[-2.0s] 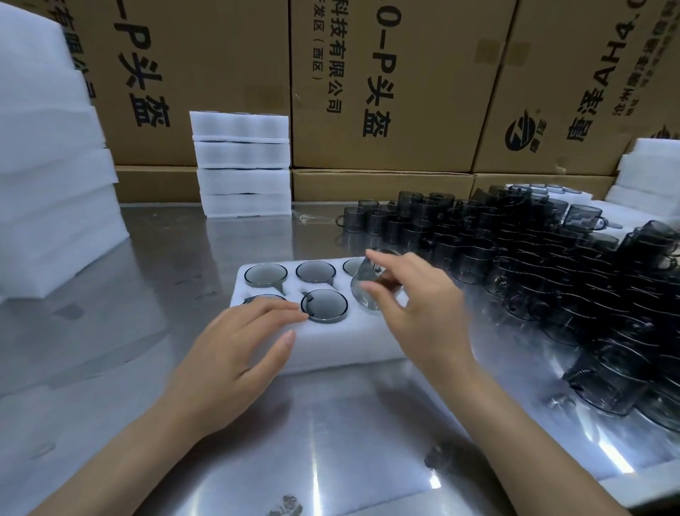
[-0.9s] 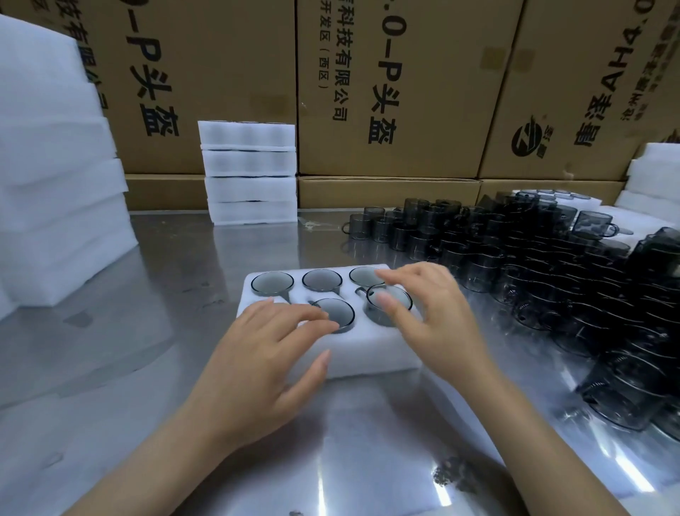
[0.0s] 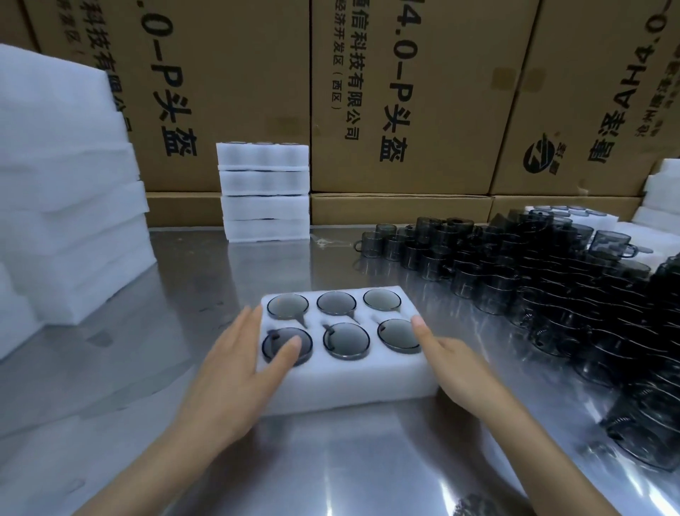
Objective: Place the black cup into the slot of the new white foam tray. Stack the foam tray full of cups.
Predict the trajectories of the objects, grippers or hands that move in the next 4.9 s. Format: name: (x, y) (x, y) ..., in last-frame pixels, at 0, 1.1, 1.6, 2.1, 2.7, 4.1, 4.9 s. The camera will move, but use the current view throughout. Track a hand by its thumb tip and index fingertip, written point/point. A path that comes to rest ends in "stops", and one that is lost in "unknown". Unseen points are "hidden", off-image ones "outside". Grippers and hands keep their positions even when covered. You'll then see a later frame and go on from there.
white foam tray: (346, 349) (289, 205) (253, 103) (258, 125) (260, 130) stops
black glass cup: (399, 336) (332, 192) (288, 91) hidden hidden hidden hidden
white foam tray: hidden hidden hidden hidden hidden outside (175, 318)
left hand: (302, 332)/(293, 311) (245, 250)/(240, 247) (259, 295)/(258, 273) (269, 249)/(270, 240) (269, 286)/(266, 266) outside (220, 376)/(230, 281)
right hand: (411, 316)/(411, 358) (329, 202)/(327, 209) (278, 91)/(285, 109) (274, 121)/(301, 138) (299, 151)/(316, 159) (305, 346)/(292, 353) (344, 306)/(332, 306)

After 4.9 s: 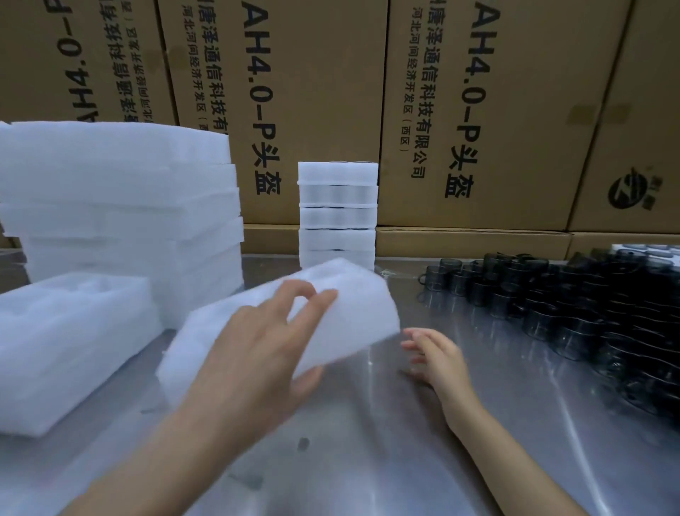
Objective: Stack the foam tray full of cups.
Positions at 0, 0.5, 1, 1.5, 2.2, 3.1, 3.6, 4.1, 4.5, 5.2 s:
white foam tray: (282, 330) (367, 399) (413, 399) (416, 401) (424, 403) (428, 410) stops
black glass cup: hidden hidden hidden hidden (499, 339) (369, 337) (366, 346) (365, 357) stops
left hand: (312, 383)/(326, 304) (321, 324)/(314, 295) (332, 326)/(342, 319) (339, 335)/(342, 326) (343, 340)/(346, 332) (342, 342)/(356, 330) (337, 333)/(347, 312) (348, 356)/(359, 361) (352, 380)/(360, 334) (342, 384)/(364, 341)
right hand: (413, 336)/(401, 334) (469, 323)/(459, 318) (517, 329)/(513, 318) (517, 336)/(531, 327) (488, 324)/(497, 347) (366, 345)/(362, 297) (370, 350)/(359, 306) (383, 364)/(360, 343) (520, 318)/(524, 300) (506, 322)/(523, 342)

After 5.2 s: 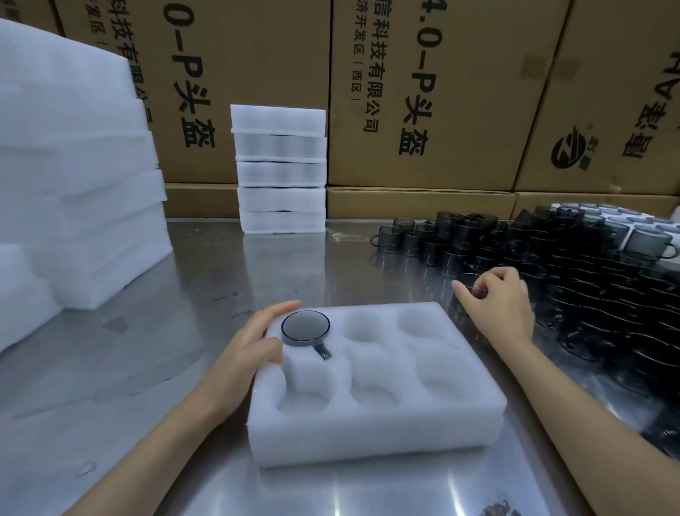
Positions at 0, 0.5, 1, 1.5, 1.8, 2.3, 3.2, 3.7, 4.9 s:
black glass cup: (470, 294) (456, 302) (461, 304) (367, 299) (363, 312) (365, 329) stops
left hand: (278, 360)/(306, 309) (278, 364)/(307, 311) (277, 363)/(307, 312) (278, 363)/(308, 311) (278, 362)/(309, 312) (301, 346)/(342, 290) (301, 343)/(306, 303) (292, 339)/(308, 305) (294, 336)/(310, 309)
right hand: (457, 281)/(473, 300) (436, 301)/(454, 276) (436, 308)/(458, 286) (335, 296)/(364, 280) (328, 313)/(365, 297) (390, 297)/(365, 278) (466, 282)/(477, 265) (464, 271)/(464, 267) (454, 273)/(451, 287)

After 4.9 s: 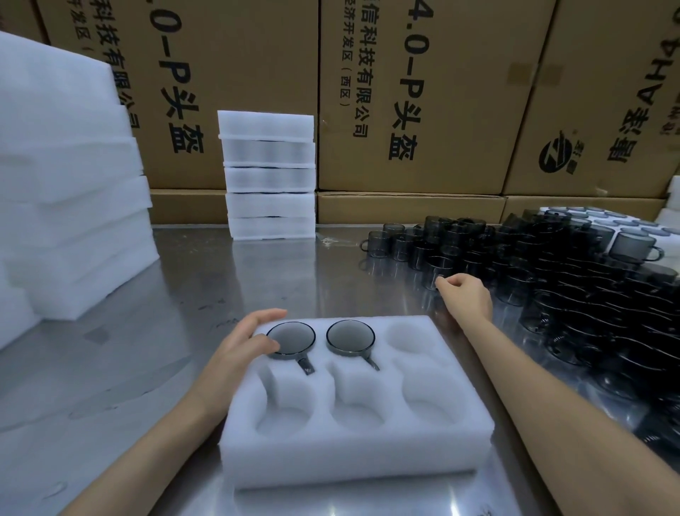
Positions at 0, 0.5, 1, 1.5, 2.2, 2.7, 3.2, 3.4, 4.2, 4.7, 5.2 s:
white foam tray: (356, 398) (356, 398) (356, 398) (356, 398) (356, 398) (355, 332) stops
black glass cup: (290, 339) (290, 339) (290, 339) (290, 339) (290, 339) (296, 295) stops
black glass cup: (440, 272) (431, 280) (413, 316) (410, 334) (410, 334) (389, 290) stops
black glass cup: hidden hidden hidden hidden hidden hidden (441, 235) (426, 223) (292, 324) (295, 328) (294, 335)
left hand: (278, 345)/(294, 317) (276, 347)/(291, 316) (275, 348)/(292, 317) (295, 326)/(314, 286) (412, 480)/(415, 339) (395, 363)/(395, 292) (258, 309)/(275, 301) (275, 326)/(279, 306) (243, 331)/(270, 303) (262, 340)/(283, 318) (270, 354)/(282, 345)
right hand: (442, 278)/(439, 292) (435, 288)/(431, 297) (429, 344)/(425, 356) (444, 334)/(434, 332) (436, 328)/(413, 310) (441, 244)/(445, 227) (436, 244)/(447, 241) (429, 217)/(434, 222) (286, 329)/(309, 330) (298, 340)/(299, 303) (286, 365)/(298, 324)

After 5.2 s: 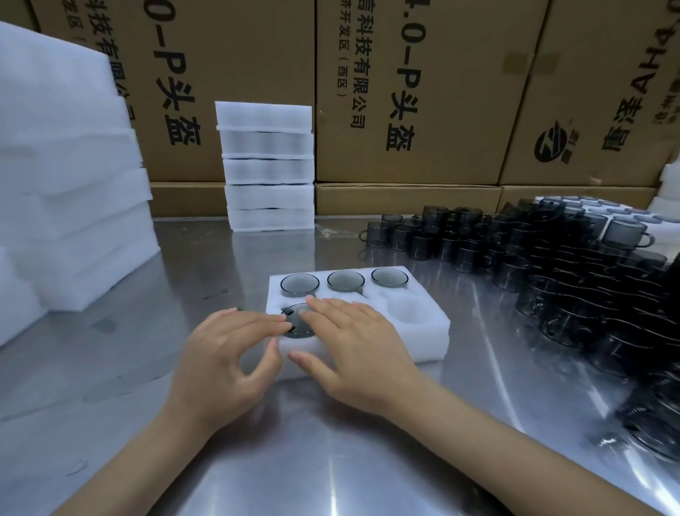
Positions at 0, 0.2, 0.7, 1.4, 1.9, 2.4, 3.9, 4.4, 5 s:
black glass cup: hidden hidden (502, 221) (490, 210) (353, 290) (355, 295) (358, 312) stops
black glass cup: hidden hidden hidden hidden hidden hidden (518, 293) (451, 303) (459, 276)
left hand: (278, 338)/(289, 330) (284, 342)/(291, 327) (293, 338)/(299, 333) (297, 338)/(303, 337) (295, 342)/(302, 337) (298, 341)/(304, 333) (328, 349)/(334, 324) (322, 347)/(333, 326) (323, 344)/(331, 326)
right hand: (293, 348)/(302, 310) (315, 315)/(316, 287) (490, 233)/(506, 214) (476, 216)/(493, 214) (318, 295)/(337, 260) (323, 307)/(333, 276) (494, 301)/(512, 282) (457, 302)/(446, 297) (469, 273)/(459, 273)

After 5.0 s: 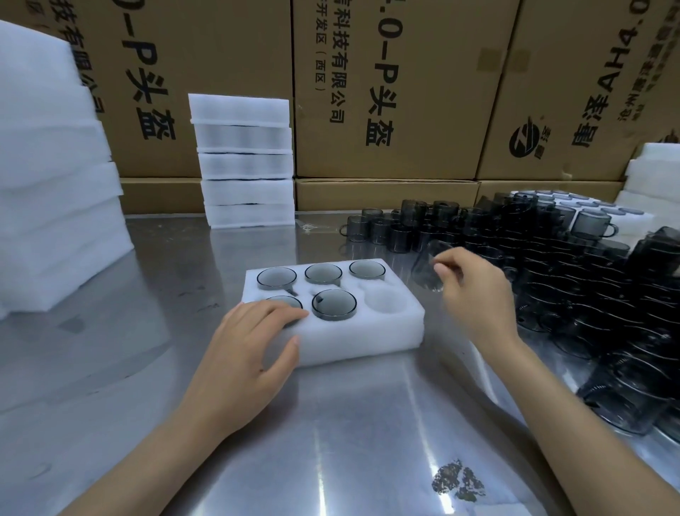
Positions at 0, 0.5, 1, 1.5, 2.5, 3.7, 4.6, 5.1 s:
white foam tray: (331, 313) (331, 313) (331, 313) (331, 313) (306, 237) hidden (239, 79) (239, 79)
black glass cup: (277, 278) (277, 278) (277, 278) (277, 278) (252, 207) hidden hidden hidden
black glass cup: (323, 273) (323, 273) (323, 273) (323, 273) (300, 202) hidden hidden hidden
black glass cup: (367, 270) (367, 270) (367, 270) (367, 270) (342, 191) hidden hidden hidden
black glass cup: (280, 307) (280, 307) (280, 307) (280, 307) (247, 237) hidden hidden hidden
black glass cup: (334, 304) (334, 304) (334, 304) (334, 304) (307, 233) hidden hidden hidden
black glass cup: (433, 266) (385, 283) (387, 290) (382, 299) (359, 224) hidden hidden hidden
left hand: (297, 336)/(307, 317) (298, 335)/(308, 317) (313, 334)/(318, 309) (378, 344)/(374, 316) (251, 251)/(244, 212) unknown
right hand: (442, 263)/(434, 264) (400, 281)/(391, 287) (406, 272)/(384, 254) (387, 291)/(364, 284) (372, 234)/(356, 226) unknown

